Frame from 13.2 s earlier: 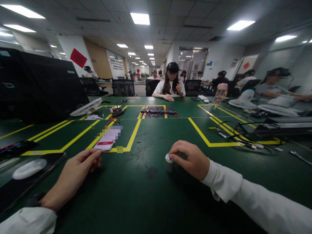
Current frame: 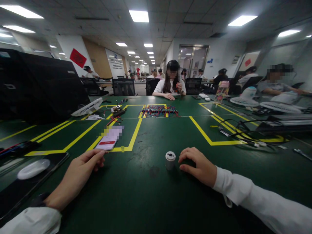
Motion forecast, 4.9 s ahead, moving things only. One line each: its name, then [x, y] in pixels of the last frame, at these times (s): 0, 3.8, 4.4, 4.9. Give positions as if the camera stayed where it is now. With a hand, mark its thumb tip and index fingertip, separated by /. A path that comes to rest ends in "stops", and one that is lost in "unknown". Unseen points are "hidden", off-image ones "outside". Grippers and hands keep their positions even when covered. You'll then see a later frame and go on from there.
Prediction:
small silver cylindrical motor: [170, 161] hidden hidden [223, 145]

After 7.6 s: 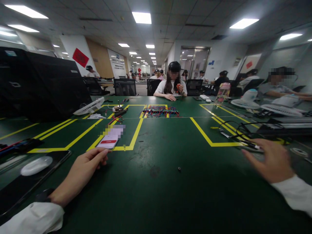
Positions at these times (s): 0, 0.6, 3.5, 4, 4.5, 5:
small silver cylindrical motor: [296, 155] [296, 155] [296, 155] [246, 159] [207, 162] [177, 165]

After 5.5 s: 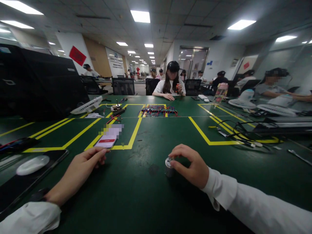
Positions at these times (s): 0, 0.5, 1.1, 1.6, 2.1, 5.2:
small silver cylindrical motor: [170, 167] [170, 167] [174, 157] hidden hidden hidden
tiny dark metal gear: [170, 157] hidden hidden [185, 169] [185, 169] hidden
right hand: [171, 162]/[170, 157] [184, 167]/[183, 167] [174, 165]/[175, 151] unknown

